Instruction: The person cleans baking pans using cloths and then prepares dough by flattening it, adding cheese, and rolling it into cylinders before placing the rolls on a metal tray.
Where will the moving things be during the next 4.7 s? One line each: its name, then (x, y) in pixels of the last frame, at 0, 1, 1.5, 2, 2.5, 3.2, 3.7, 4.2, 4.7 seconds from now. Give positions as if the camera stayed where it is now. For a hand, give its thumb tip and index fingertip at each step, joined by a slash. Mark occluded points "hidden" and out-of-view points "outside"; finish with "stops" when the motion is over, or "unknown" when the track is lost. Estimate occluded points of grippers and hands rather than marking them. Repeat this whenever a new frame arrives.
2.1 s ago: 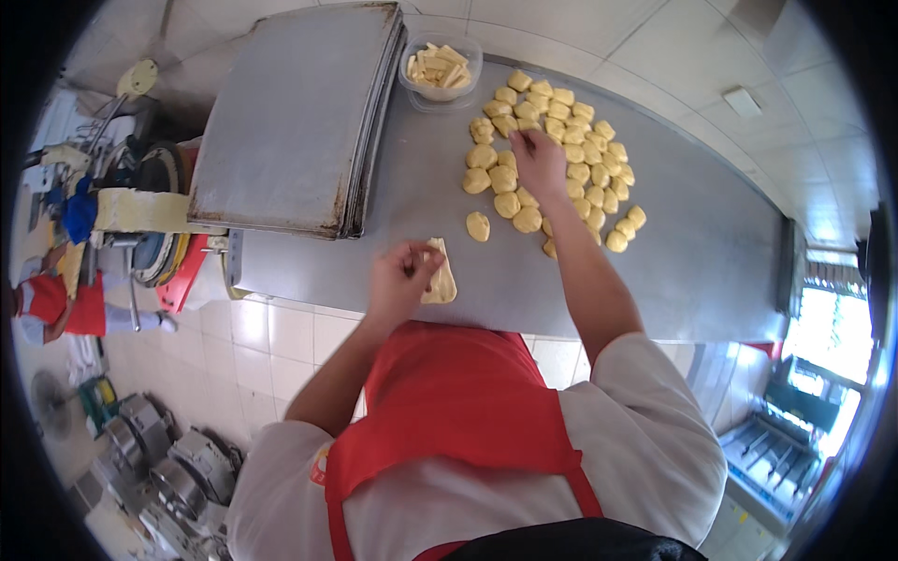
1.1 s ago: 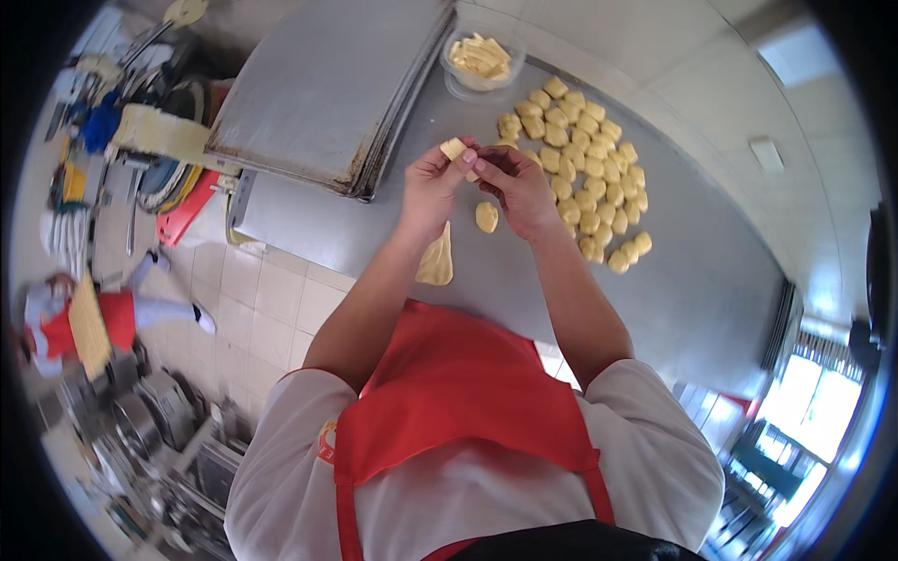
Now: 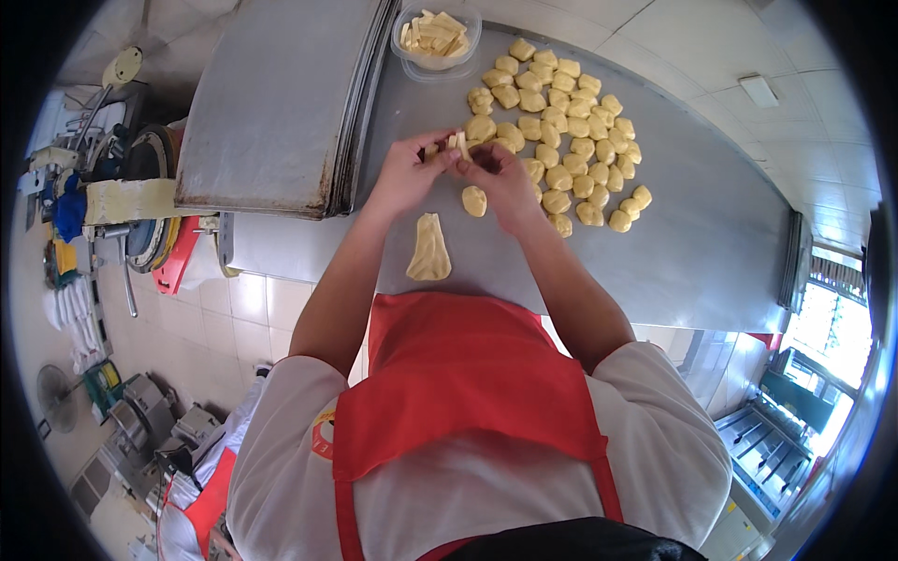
yellow dough piece: (429, 248) (432, 254) (434, 254) (431, 256) (430, 253) (432, 253) (437, 258) (437, 276) (429, 270)
pale cheese stick: (460, 144) (432, 225) hidden hidden hidden hidden hidden hidden hidden
left hand: (455, 154)/(455, 133) (424, 239)/(423, 218) (424, 248)/(430, 222) (421, 254)/(432, 231) (421, 257)/(428, 229) (426, 265)/(429, 232) (425, 269)/(428, 240) (427, 282)/(429, 254) (412, 284)/(400, 257)
right hand: (461, 162)/(464, 156) (442, 242)/(441, 222) (443, 251)/(441, 232) (443, 260)/(442, 239) (435, 263)/(437, 240) (439, 269)/(440, 241) (435, 277)/(438, 247) (440, 287)/(440, 265) (444, 287)/(461, 266)

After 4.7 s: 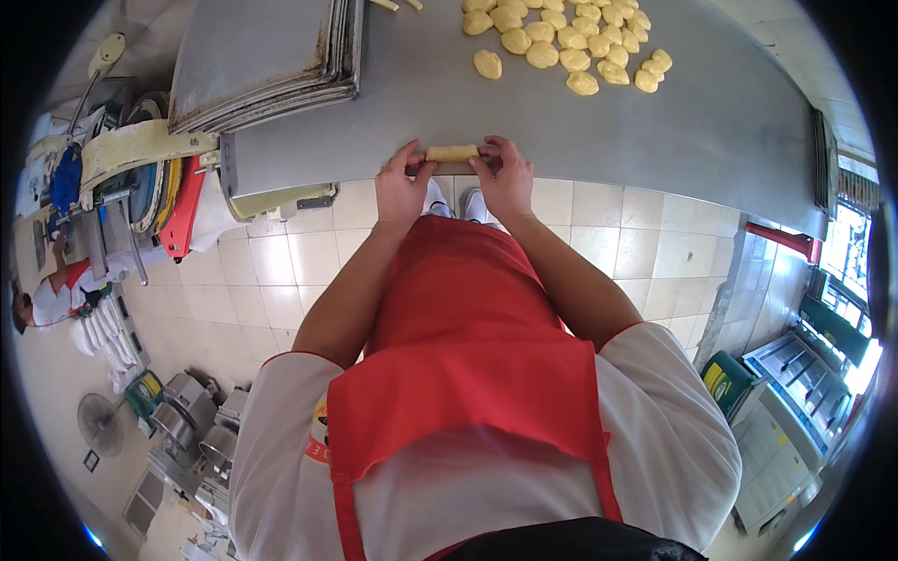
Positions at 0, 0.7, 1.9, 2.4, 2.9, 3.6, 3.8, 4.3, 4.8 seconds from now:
yellow dough piece: (452, 153) (158, 66) (213, 69) (197, 79) stops
yellow dough piece: (487, 65) (487, 65) (487, 65) (487, 65) (469, 102) (460, 109) (458, 112) (459, 121) (455, 129)
left hand: (435, 169)/(418, 142) (114, 236)/(64, 199) (226, 209)/(230, 169) (336, 134)/(370, 116) (435, 73)/(450, 87) (414, 135)/(413, 129) (455, 153)/(461, 127) (449, 189)/(450, 146) (438, 163)/(428, 133)
right hand: (471, 167)/(486, 143) (174, 96)/(141, 73) (191, 82)/(193, 51) (480, 131)/(473, 97) (480, 101)/(469, 83) (497, 106)/(497, 86) (480, 147)/(473, 116) (483, 157)/(482, 137) (424, 30)/(420, 20)

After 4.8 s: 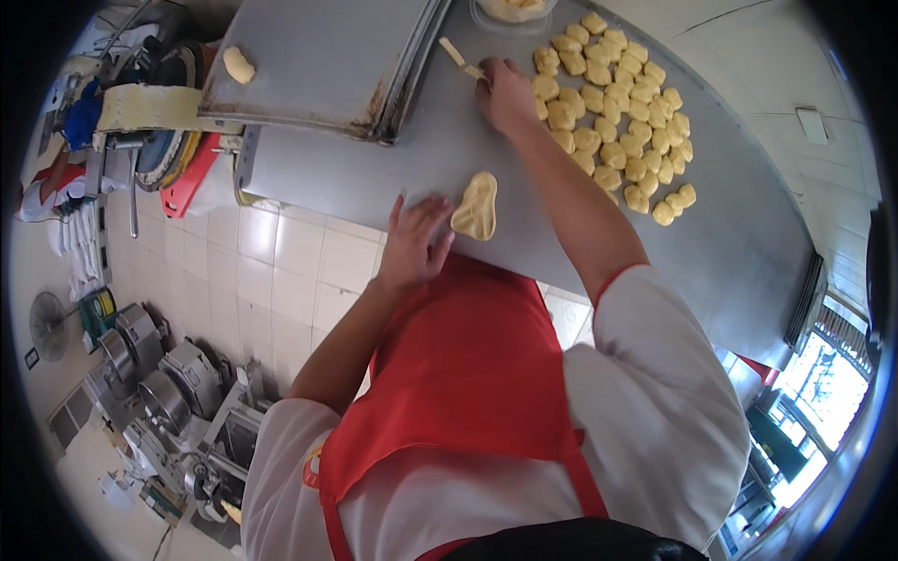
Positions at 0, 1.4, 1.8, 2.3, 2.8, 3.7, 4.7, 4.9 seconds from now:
yellow dough piece: (477, 208) (481, 207) (482, 214) (485, 213) (481, 224) (482, 221) (474, 235) (473, 234)
left hand: (450, 234)/(451, 203) (473, 206)/(483, 178) (472, 210)/(487, 183) (472, 213)/(487, 189) (466, 223)/(481, 199) (470, 229)/(483, 202) (457, 243)/(451, 213) (460, 237)/(450, 213)
right hand: (485, 89)/(485, 76) (487, 214)/(496, 192) (481, 228)/(493, 203) (482, 223)/(493, 200) (481, 233)/(488, 208) (479, 240)/(491, 211) (472, 243)/(479, 227) (466, 241)/(473, 225)

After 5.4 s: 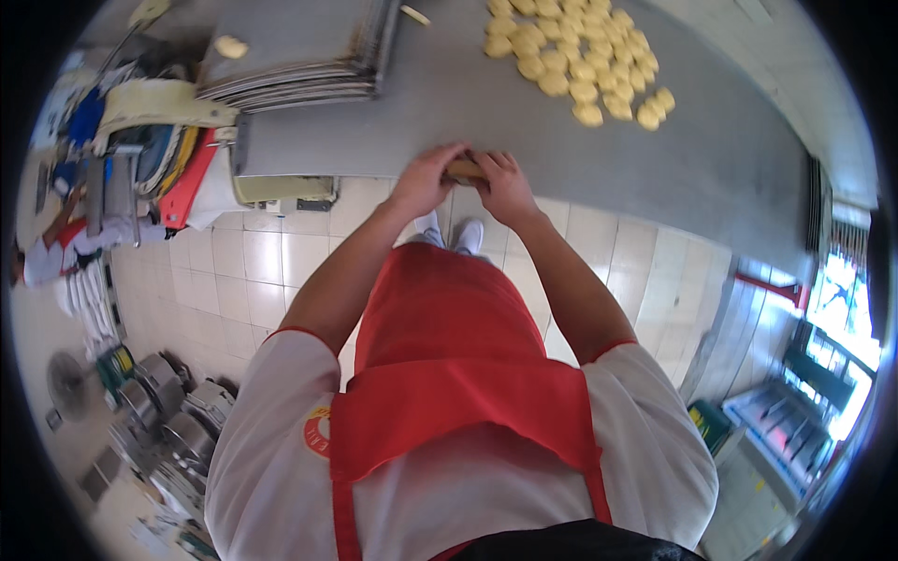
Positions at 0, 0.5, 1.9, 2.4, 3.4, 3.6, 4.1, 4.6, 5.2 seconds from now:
yellow dough piece: (464, 170) outside (290, 29) stops
yellow dough piece: (498, 46) (498, 46) (498, 46) (498, 46) (509, 101) (716, 55) (492, 118) stops
pale cheese stick: (415, 15) (415, 15) (415, 15) (415, 15) (415, 15) (415, 15) (415, 15) (416, 20) (482, 53)
left hand: (455, 177)/(459, 148) (120, 141)/(82, 104) (212, 106)/(210, 86) (421, 100)/(421, 89) (440, 98)/(460, 109) (427, 126)/(432, 121) (473, 180)/(487, 152) (437, 28)/(417, 24) (472, 57)/(481, 58)
right hand: (475, 185)/(474, 153) outside (269, 49)/(271, 10) (524, 123)/(529, 103) (521, 61)/(529, 65) (581, 69)/(598, 52) (507, 187)/(504, 148) (545, 149)/(544, 120) (493, 62)/(489, 57)

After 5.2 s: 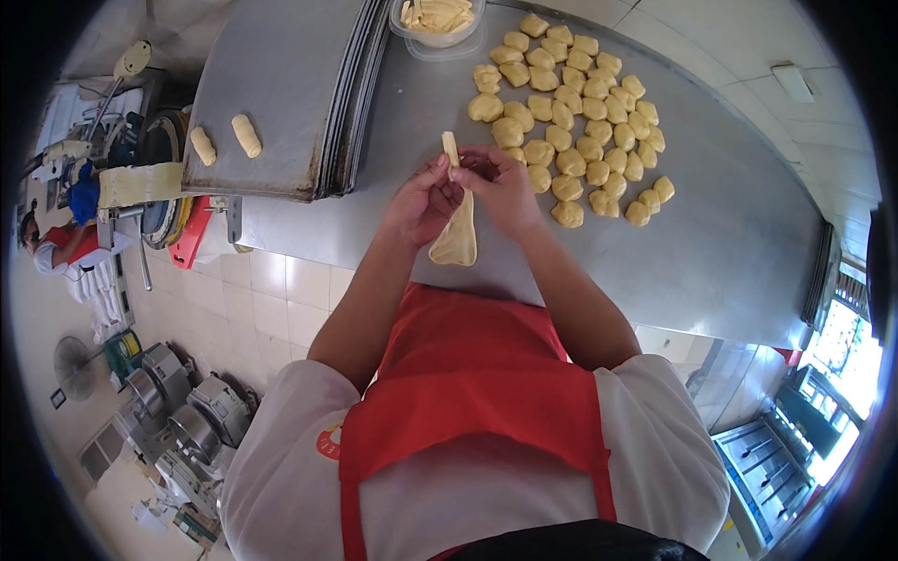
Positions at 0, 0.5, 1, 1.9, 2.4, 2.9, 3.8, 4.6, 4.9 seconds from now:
yellow dough piece: (456, 236) (459, 231) (462, 243) (461, 243) (459, 245) (456, 253) (458, 246) (453, 256) (451, 260)
pale cheese stick: (450, 151) (408, 141) stops
left hand: (440, 156)/(452, 153) (459, 194)/(460, 172) (457, 224)/(462, 207) (452, 239)/(459, 213) (451, 242)/(459, 215) (449, 252)/(458, 220) (448, 252)/(453, 222) (448, 266)/(445, 234) (434, 268)/(416, 246)
right hand: (459, 168)/(459, 154) (477, 196)/(480, 178) (476, 230)/(476, 206) (469, 246)/(472, 224) (463, 250)/(467, 226) (463, 256)/(464, 229) (461, 260)/(464, 229) (462, 267)/(459, 241) (467, 268)/(490, 246)

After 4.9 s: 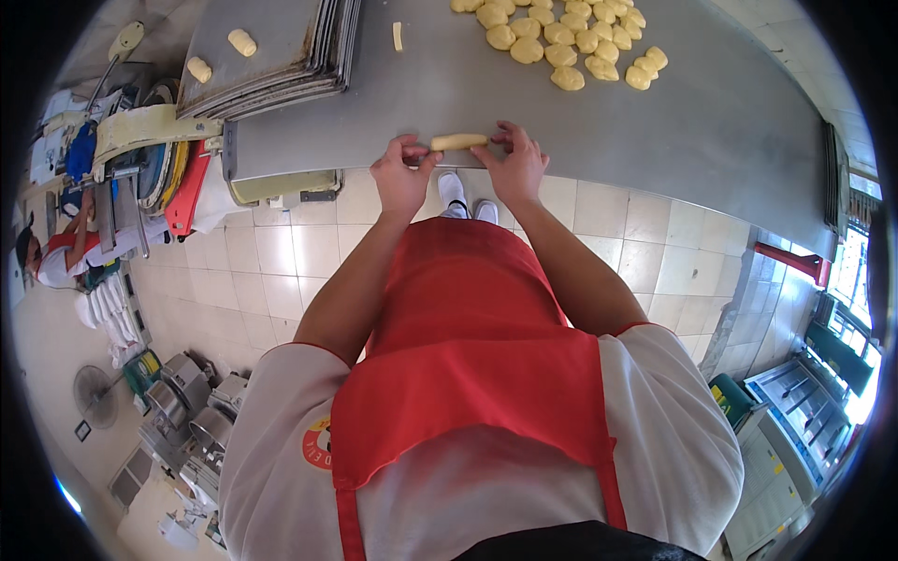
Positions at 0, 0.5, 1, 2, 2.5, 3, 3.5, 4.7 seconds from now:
yellow dough piece: (457, 142) (451, 140) (268, 21) (264, 21) (266, 31) stops
yellow dough piece: (464, 4) (464, 4) (464, 4) outside outside (475, 10) (463, 91) (451, 96)
left hand: (440, 156)/(419, 138) (441, 153)/(443, 119) (161, 149)/(135, 118) (197, 150)/(202, 115) (214, 164)/(220, 125) (391, 48)/(400, 39) (437, 51)/(454, 78) (406, 40)/(391, 27)
right hand: (476, 150)/(496, 127) (461, 148)/(449, 121) (297, 29)/outside (279, 20)/outside outside (471, 16)/(467, 3) (456, 35)/(454, 62) (490, 117)/(487, 88)

